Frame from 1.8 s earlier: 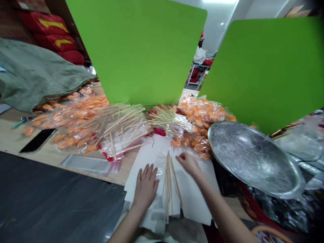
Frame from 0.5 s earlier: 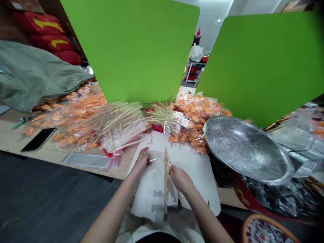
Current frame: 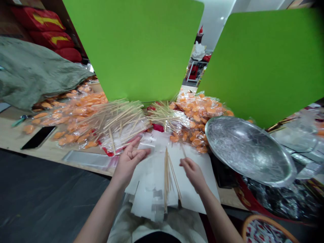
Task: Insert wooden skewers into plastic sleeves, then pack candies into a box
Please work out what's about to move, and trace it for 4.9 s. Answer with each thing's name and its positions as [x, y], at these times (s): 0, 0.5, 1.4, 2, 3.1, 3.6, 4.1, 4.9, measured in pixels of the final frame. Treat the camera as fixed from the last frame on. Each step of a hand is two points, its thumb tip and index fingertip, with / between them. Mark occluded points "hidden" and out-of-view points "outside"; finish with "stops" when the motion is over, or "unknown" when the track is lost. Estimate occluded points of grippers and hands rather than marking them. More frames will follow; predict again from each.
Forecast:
wooden skewer: [185, 157] [205, 158] [202, 141] [189, 151] [163, 197] [164, 203] [176, 197] [176, 208]
clear plastic sleeve: [145, 162] [161, 181] [159, 191] [162, 192] [164, 195] [166, 201] [177, 196] [176, 203]
left hand: [146, 151]/[139, 138] [158, 161]/[157, 156] [166, 167]/[164, 160] [174, 174]/[173, 163] [172, 165]/[175, 162] [177, 167]/[181, 168] [173, 161]/[176, 162] [175, 169]/[176, 161]
right hand: [181, 159]/[178, 165] [201, 155]/[195, 158] [193, 141]/[186, 151] [177, 160]/[173, 161] [180, 166]/[177, 159] [185, 159]/[182, 161] [241, 138]/[238, 134] [187, 172]/[179, 176]

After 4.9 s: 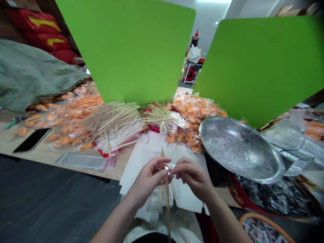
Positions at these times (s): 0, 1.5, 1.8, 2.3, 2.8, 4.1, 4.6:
wooden skewer: [173, 187] [173, 187] [170, 168] [201, 159] [175, 164] [174, 156] [157, 195]
clear plastic sleeve: hidden [148, 178] [151, 178] [155, 175] [156, 186] [157, 192] [158, 196]
left hand: [168, 168]/[170, 161] [150, 162]/[140, 150] [152, 162]/[151, 155] [161, 165]/[160, 155] [166, 170]/[163, 159] [171, 178]/[171, 168] [171, 173]/[170, 164]
right hand: [180, 171]/[172, 174] [169, 157]/[173, 157] [172, 169]/[168, 166] [195, 156]/[191, 158] [163, 155]/[164, 160] [170, 159]/[165, 166] [171, 163]/[167, 142]

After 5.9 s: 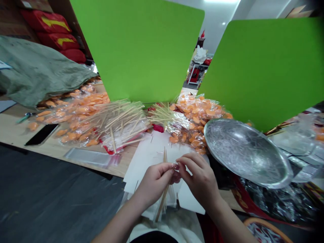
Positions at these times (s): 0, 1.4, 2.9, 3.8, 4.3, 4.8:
wooden skewer: [164, 196] [176, 191] [169, 202] hidden hidden hidden
clear plastic sleeve: [164, 196] [175, 188] [169, 197] hidden hidden hidden
wooden skewer: hidden hidden hidden [167, 177] [174, 171] [175, 167]
left hand: [176, 169]/[183, 171] [171, 156]/[173, 158] [176, 166]/[178, 172] [152, 165]/[155, 159] [150, 158]/[151, 155] [153, 156]/[153, 151]
right hand: [181, 162]/[177, 163] [232, 145]/[227, 139] [188, 161]/[182, 152] [168, 167]/[168, 165] [173, 165]/[172, 167] unknown

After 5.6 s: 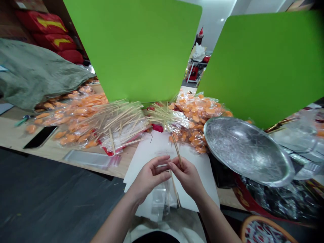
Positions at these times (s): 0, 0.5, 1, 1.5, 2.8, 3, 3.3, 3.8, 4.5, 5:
wooden skewer: [178, 155] [227, 138] [179, 153] [152, 193] [164, 199] [171, 191] [179, 194] [171, 204] [168, 204] [167, 116]
clear plastic sleeve: [161, 188] [161, 188] [159, 190] [154, 192] [166, 193] [171, 190] [178, 191] [170, 199] [168, 199] [170, 117]
left hand: [171, 173]/[170, 159] [172, 169]/[169, 165] [173, 173]/[172, 168] [172, 169]/[168, 158] [169, 163]/[171, 163] [171, 160]/[172, 161] [176, 158]/[177, 157] [171, 166]/[172, 163] [171, 165]/[171, 157] [147, 159]/[150, 154]
right hand: [168, 163]/[171, 169] [217, 138]/[205, 146] [184, 141]/[179, 134] [173, 158]/[173, 155] [230, 132]/[225, 133] [241, 137]/[240, 130] [181, 168]/[179, 161] [178, 168]/[174, 161] [187, 166]/[180, 156] [181, 115]/[181, 119]

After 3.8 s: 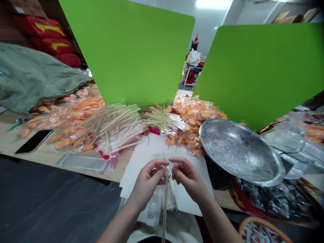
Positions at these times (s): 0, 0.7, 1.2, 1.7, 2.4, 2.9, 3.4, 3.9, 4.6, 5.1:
wooden skewer: [166, 206] [163, 206] [163, 119] hidden hidden hidden hidden hidden hidden hidden
clear plastic sleeve: [166, 201] [164, 201] [166, 121] hidden hidden hidden hidden hidden hidden hidden
wooden skewer: [173, 190] [173, 190] [173, 190] [165, 167] [175, 166] [165, 166] [172, 163] [168, 162] [221, 152] [183, 150]
clear plastic sleeve: hidden hidden [154, 180] [154, 180] [157, 179] [157, 181] [158, 180] [157, 182] [158, 183] [157, 190]
left hand: [166, 168]/[167, 165] [166, 167]/[166, 159] [143, 162]/[147, 157] [153, 168]/[155, 159] [157, 167]/[149, 154] [152, 169]/[152, 158] [159, 174]/[159, 166] [159, 164]/[158, 157] [167, 166]/[166, 161] [169, 174]/[170, 167]
right hand: [173, 170]/[169, 163] [182, 167]/[175, 158] [177, 118]/[176, 122] [167, 171]/[168, 169] [170, 161]/[171, 164] [162, 161]/[162, 168] [166, 158]/[165, 162] [161, 159]/[161, 162] [211, 149]/[201, 154] [183, 147]/[178, 159]

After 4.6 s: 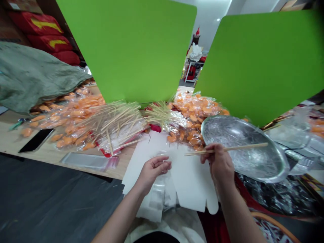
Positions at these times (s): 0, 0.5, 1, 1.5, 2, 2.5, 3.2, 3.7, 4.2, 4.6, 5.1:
wooden skewer: [226, 149] hidden hidden [171, 191] [166, 190] [189, 189] [214, 187] [222, 196] hidden hidden hidden
clear plastic sleeve: [160, 181] [160, 188] [166, 190] [168, 192] [166, 192] [169, 196] [189, 190] [191, 193] [186, 192] [191, 203] [176, 203]
left hand: [169, 164]/[168, 158] [172, 172]/[172, 165] [176, 176]/[176, 168] [174, 177]/[171, 160] [172, 165]/[172, 162] [173, 167]/[175, 166] [171, 161]/[166, 163] [172, 161]/[170, 165] [172, 161]/[171, 166] [170, 160]/[172, 162] [170, 165]/[168, 158]
right hand: [214, 146]/[204, 151] [186, 144]/[181, 156] [190, 139]/[181, 130] [173, 163]/[174, 167] [177, 166]/[174, 159] [179, 164]/[174, 163] [240, 140]/[238, 139] [238, 137]/[233, 133] [230, 131]/[227, 134] [176, 165]/[174, 164] [181, 169]/[175, 171]

